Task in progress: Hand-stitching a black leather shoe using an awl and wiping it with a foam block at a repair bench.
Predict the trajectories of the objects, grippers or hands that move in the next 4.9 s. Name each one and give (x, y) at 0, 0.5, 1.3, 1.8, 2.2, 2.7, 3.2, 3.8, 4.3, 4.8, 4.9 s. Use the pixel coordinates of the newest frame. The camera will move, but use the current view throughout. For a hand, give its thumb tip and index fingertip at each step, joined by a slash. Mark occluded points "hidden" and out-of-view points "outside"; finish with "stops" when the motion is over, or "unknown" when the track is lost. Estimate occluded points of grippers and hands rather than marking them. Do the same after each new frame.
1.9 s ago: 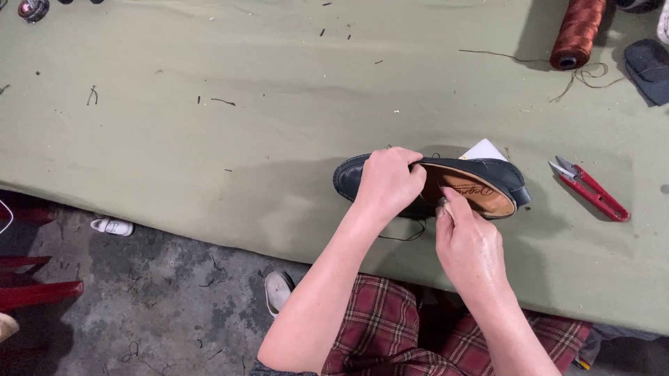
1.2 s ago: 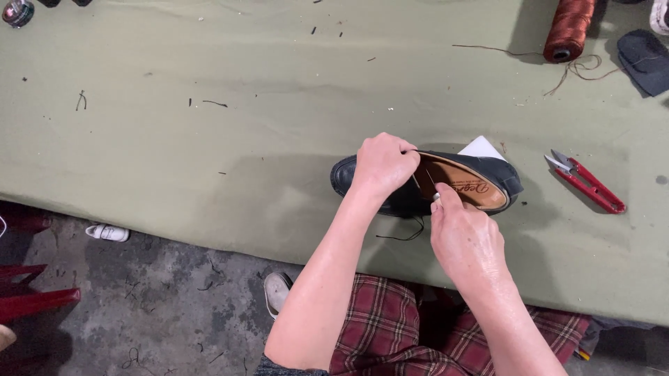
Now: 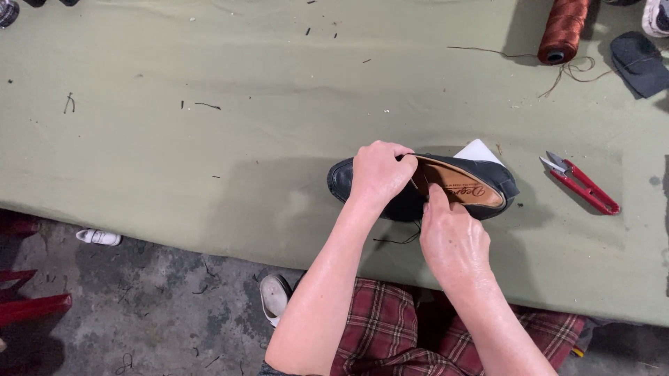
wooden-handled stitching awl: (428, 202) (421, 197) (415, 189) (419, 186) (419, 184) (414, 183) (416, 183) (418, 184) (417, 188) (418, 186) (416, 182)
left hand: (410, 163)/(416, 158) (406, 163)/(414, 158) (406, 164)/(410, 160) (402, 160)/(403, 151) (399, 163)/(401, 161) (397, 162)/(396, 167) (399, 165)/(396, 169) (398, 159)/(402, 161) (396, 159)/(403, 163) (399, 165)/(404, 159) (400, 167)/(405, 162)
right hand: (430, 210)/(434, 190) (425, 216)/(430, 191) (412, 201)/(427, 187) (417, 201)/(426, 182) (417, 203)/(424, 185) (419, 208)/(429, 181) (419, 207)/(429, 179) (413, 203)/(432, 181) (419, 202)/(430, 183) stops

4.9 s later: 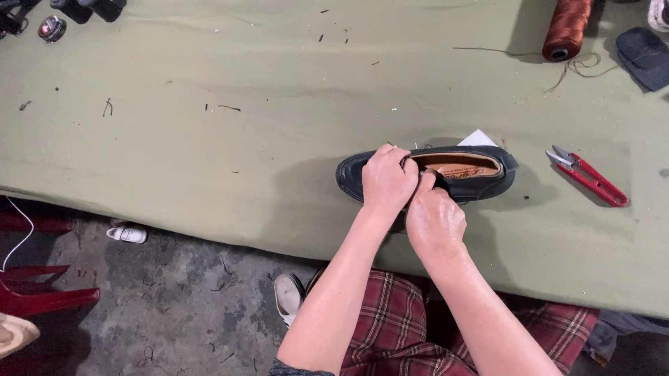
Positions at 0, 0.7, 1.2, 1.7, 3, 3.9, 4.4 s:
black leather shoe: (426, 174) (429, 193) (431, 209) (432, 214) (451, 226) (451, 242) (451, 240)
wooden-handled stitching awl: (421, 175) (432, 214) (438, 237) (436, 242) (467, 248) (468, 269) (469, 267)
black stitching thread: (395, 232) (395, 232) (395, 232) (395, 232) (395, 232) (428, 205) (430, 204)
left hand: (406, 161)/(411, 156) (412, 195)/(417, 178) (416, 215)/(423, 202) (446, 247)/(424, 210) (431, 213)/(431, 208) (460, 217)/(475, 216) (464, 220)/(477, 223)
right hand: (426, 193)/(432, 180) (425, 234)/(440, 211) (432, 245)/(440, 235) (437, 261)/(441, 234) (464, 251)/(461, 249) (468, 271)/(464, 268) (469, 269)/(464, 269)

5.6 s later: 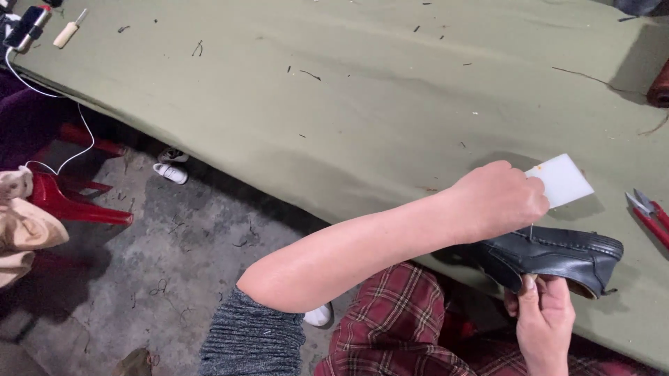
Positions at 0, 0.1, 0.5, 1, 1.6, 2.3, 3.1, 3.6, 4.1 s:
black leather shoe: (531, 257) (530, 257) (515, 248) (522, 239) (526, 238) (527, 239) (525, 244) (519, 242) (518, 247)
wooden-handled stitching awl: (530, 277) (530, 277) (520, 273) (529, 264) (533, 262) (537, 258) (522, 266) (521, 267) (518, 271)
black stitching thread: (526, 230) (527, 223) (518, 216) (521, 210) (525, 208) (522, 213) (548, 222) (538, 215) (539, 223)
left hand: (506, 201)/(514, 213) (514, 206)/(519, 209) (497, 203)/(499, 213) (500, 205)/(500, 209) (503, 204)/(504, 207) (496, 202)/(503, 209) (536, 215)/(532, 221) (523, 212)/(523, 215) (520, 209)/(519, 224)
right hand: (527, 277)/(525, 275) (528, 278)/(527, 283) (517, 276)/(515, 277) (532, 266)/(522, 266) (535, 264)/(527, 265) (532, 262)/(537, 278) (518, 269)/(513, 275) (520, 268)/(513, 276) (514, 272)/(512, 285)

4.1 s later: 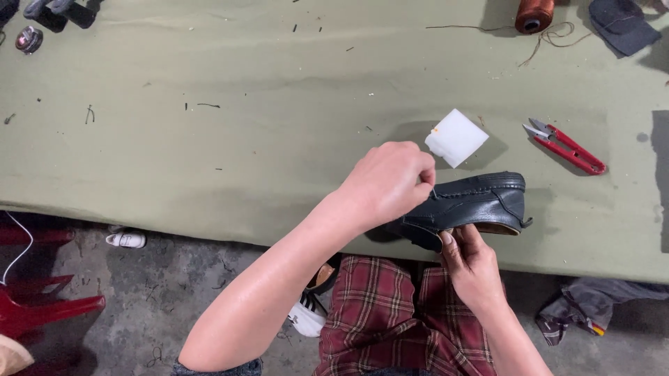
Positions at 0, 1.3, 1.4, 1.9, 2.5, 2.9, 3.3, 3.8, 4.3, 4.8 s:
black stitching thread: (433, 190) (427, 175) (432, 176) (434, 173) (431, 172) (429, 170) (436, 177) (439, 181) (413, 185) (418, 182)
left hand: (414, 182)/(419, 196) (407, 162)/(415, 173) (421, 159)/(425, 170) (422, 152)/(427, 164) (413, 153)/(422, 164) (412, 145)/(419, 158) (434, 151)/(442, 164) (440, 163)/(446, 173) (385, 181)/(390, 190) (418, 196)/(420, 211)

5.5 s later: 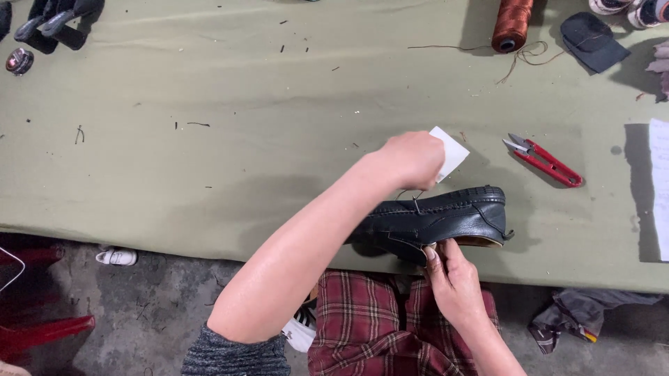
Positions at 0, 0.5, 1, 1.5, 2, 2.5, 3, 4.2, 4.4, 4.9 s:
black leather shoe: (420, 223) (416, 221) (416, 215) (415, 208) (415, 214) (415, 215) (415, 215) (418, 213) (417, 213) (415, 229)
wooden-handled stitching awl: (431, 247) (431, 243) (430, 236) (428, 226) (428, 237) (427, 239) (426, 241) (426, 248) (425, 249) (424, 261)
left hand: (427, 176)/(424, 175) (373, 190)/(381, 199) (399, 208)/(400, 218) (402, 242)/(406, 205) (407, 242)/(405, 214) (401, 231)/(396, 215) (400, 224)/(396, 212) (396, 212)/(398, 207) (397, 213)/(398, 209) (400, 251)/(394, 225)
right hand: (430, 252)/(430, 254) (429, 247)/(425, 248) (426, 239)/(421, 234) (424, 231)/(422, 230) (431, 240)/(427, 233) (429, 238)/(424, 235) (425, 243)/(424, 239) (425, 255)/(429, 244) (425, 256)/(427, 245) (425, 268)/(437, 255)

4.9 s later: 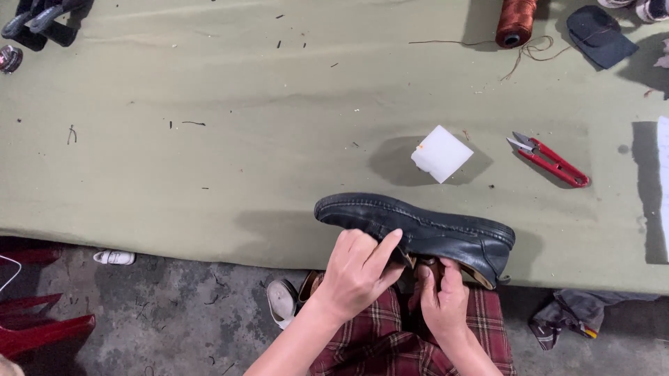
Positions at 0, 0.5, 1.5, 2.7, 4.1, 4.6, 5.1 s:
black leather shoe: (417, 233) (420, 243) (419, 244) (418, 240) (420, 225) (419, 212) (418, 211)
wooden-handled stitching awl: (425, 263) (431, 272) (431, 277) (428, 273) (429, 258) (438, 245) (455, 247)
left hand: (402, 257)/(396, 231) (362, 223)/(364, 219) (399, 228)/(404, 227) (399, 209)/(405, 218) (405, 259)/(408, 188) (422, 241)/(401, 184) (421, 238)/(403, 185)
right hand: (427, 271)/(439, 257) (429, 278)/(441, 270) (427, 279)/(437, 281) (429, 275)/(430, 281) (427, 264)/(436, 262) (437, 249)/(442, 246) (445, 256)/(456, 247)

